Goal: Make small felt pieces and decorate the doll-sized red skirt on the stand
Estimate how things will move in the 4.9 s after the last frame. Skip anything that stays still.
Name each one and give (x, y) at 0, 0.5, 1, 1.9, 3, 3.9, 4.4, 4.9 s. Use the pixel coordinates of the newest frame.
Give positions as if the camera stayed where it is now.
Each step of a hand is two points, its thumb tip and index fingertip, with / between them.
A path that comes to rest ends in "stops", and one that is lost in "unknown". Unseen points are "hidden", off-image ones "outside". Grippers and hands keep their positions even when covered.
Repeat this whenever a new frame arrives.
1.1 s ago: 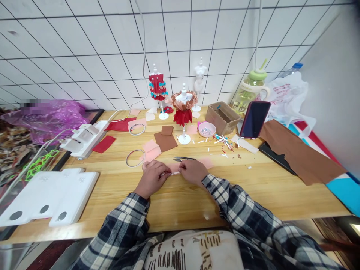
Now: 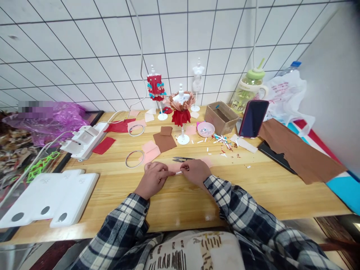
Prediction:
thin white tape roll: (134, 159) (134, 159) (134, 159) (134, 159) (134, 159) (135, 159) (152, 150) (158, 155)
left hand: (167, 173)/(176, 173) (167, 174)/(175, 173) (167, 174)/(176, 173) (165, 176)/(179, 174) (159, 185)/(167, 175) (136, 168)/(135, 164) (148, 160)/(148, 155) (174, 169)/(175, 157)
right hand: (182, 169)/(181, 171) (185, 170)/(184, 170) (187, 170)/(188, 169) (198, 177)/(190, 173) (185, 197)/(178, 175) (189, 186)/(182, 170) (191, 177)/(187, 171) (188, 163)/(190, 160)

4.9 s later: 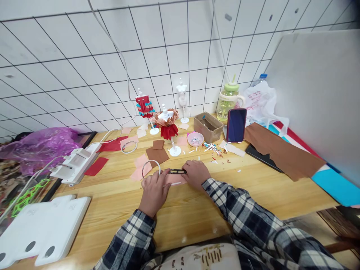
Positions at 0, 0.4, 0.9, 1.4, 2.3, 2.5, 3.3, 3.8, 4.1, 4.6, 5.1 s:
thin white tape roll: (151, 170) (149, 167) (151, 172) (166, 177) (169, 174) (169, 175) (168, 175) (163, 173) (164, 175) (160, 172) (137, 167)
black thread snips: (176, 171) (172, 173) (168, 173) stops
left hand: (168, 182)/(169, 170) (167, 178)/(166, 166) (162, 180)/(157, 170) (173, 188)/(165, 168) (174, 186)/(176, 183) (174, 186)/(177, 184) (172, 186)/(176, 182) (165, 183)/(169, 181) (164, 181)/(168, 182) (160, 179)/(165, 178) (141, 171)/(142, 167)
right hand: (182, 174)/(184, 171) (177, 174)/(178, 170) (184, 177)/(184, 173) (173, 187)/(170, 175) (176, 183)/(178, 174) (177, 183)/(179, 175) (180, 177)/(180, 176) (183, 174)/(184, 177) (182, 180)/(182, 183) (176, 185)/(175, 189) (176, 180)/(180, 182)

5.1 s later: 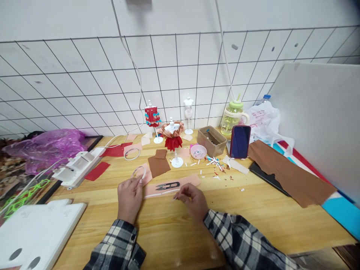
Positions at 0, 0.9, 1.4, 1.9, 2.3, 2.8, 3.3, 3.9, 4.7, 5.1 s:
thin white tape roll: (138, 175) (147, 177) stops
left hand: (142, 180)/(144, 176) (175, 202)/(176, 202) (175, 200)/(177, 199) (177, 198)/(182, 191) (179, 200)/(184, 191) (180, 200)/(183, 193) (180, 201)/(183, 194) (181, 200)/(185, 190) stops
right hand: (177, 193)/(181, 195) (179, 208)/(174, 196) (181, 198)/(182, 197) (186, 184)/(187, 185) (186, 184)/(187, 185) (190, 184)/(190, 185) (188, 184)/(188, 186) (190, 184)/(190, 185) (195, 184)/(194, 184) (200, 183)/(200, 183)

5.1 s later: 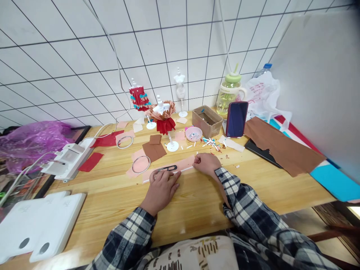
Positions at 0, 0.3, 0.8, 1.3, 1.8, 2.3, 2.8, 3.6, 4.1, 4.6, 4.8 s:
thin white tape roll: (141, 164) (141, 164) (141, 164) (140, 165) (130, 161) (166, 171) (164, 172) (162, 172) (162, 175) (164, 178) (156, 176)
left hand: (177, 183)/(181, 173) (177, 184)/(180, 173) (177, 184)/(182, 174) (134, 173)/(136, 171) (134, 173)/(136, 171) (171, 183)/(174, 177) (171, 184)/(174, 181) (168, 182)/(172, 176) (165, 181)/(168, 183) (167, 183)/(169, 187) (155, 178)/(159, 182)
right hand: (195, 165)/(196, 165) (197, 164)/(197, 164) (193, 159)/(191, 158) (194, 159)/(191, 158) (180, 170)/(175, 166) (170, 179)/(170, 170) (173, 178)/(174, 176) (172, 177)/(172, 172) (171, 181)/(170, 182) stops

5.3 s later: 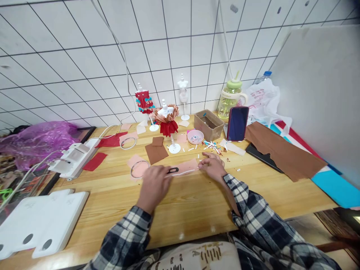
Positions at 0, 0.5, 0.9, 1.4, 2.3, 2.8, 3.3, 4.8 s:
black thread snips: (169, 171) (169, 171) (169, 171) (169, 171) (168, 171) (160, 165) (139, 163) (141, 165)
left hand: (169, 176)/(169, 168) (192, 179)/(196, 172) (194, 180)/(198, 169) (195, 180)/(198, 170) (173, 169)/(170, 167) (163, 166)/(160, 165) (164, 173)/(163, 166) (172, 166)/(174, 164)
right hand: (200, 165)/(199, 166) (198, 167)/(197, 169) (198, 166)/(198, 169) (199, 166)/(202, 163) (197, 166)/(199, 160) (197, 164)/(197, 159) (192, 165)/(192, 165) (181, 172)/(173, 172)

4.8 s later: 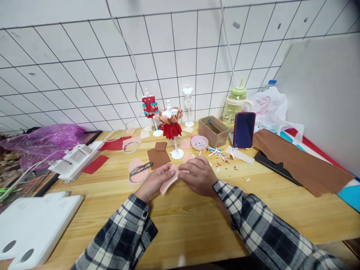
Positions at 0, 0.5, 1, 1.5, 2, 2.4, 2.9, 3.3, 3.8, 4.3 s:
long pink felt strip: (175, 172) (181, 162) (177, 165) stops
left hand: (174, 170)/(176, 169) (172, 174)/(172, 174) (178, 174)/(180, 177) (179, 175)/(181, 177) (178, 176)/(179, 181) (179, 176)/(180, 181) (179, 176)/(179, 181) (176, 175)/(177, 179) stops
right hand: (183, 178)/(175, 178) (191, 164)/(187, 163) (180, 174)/(179, 173) (180, 174)/(179, 172) (179, 175)/(182, 175) (181, 175)/(181, 176) (181, 173)/(179, 175) (178, 175)/(177, 175) (178, 175)/(177, 174) (180, 174)/(179, 173)

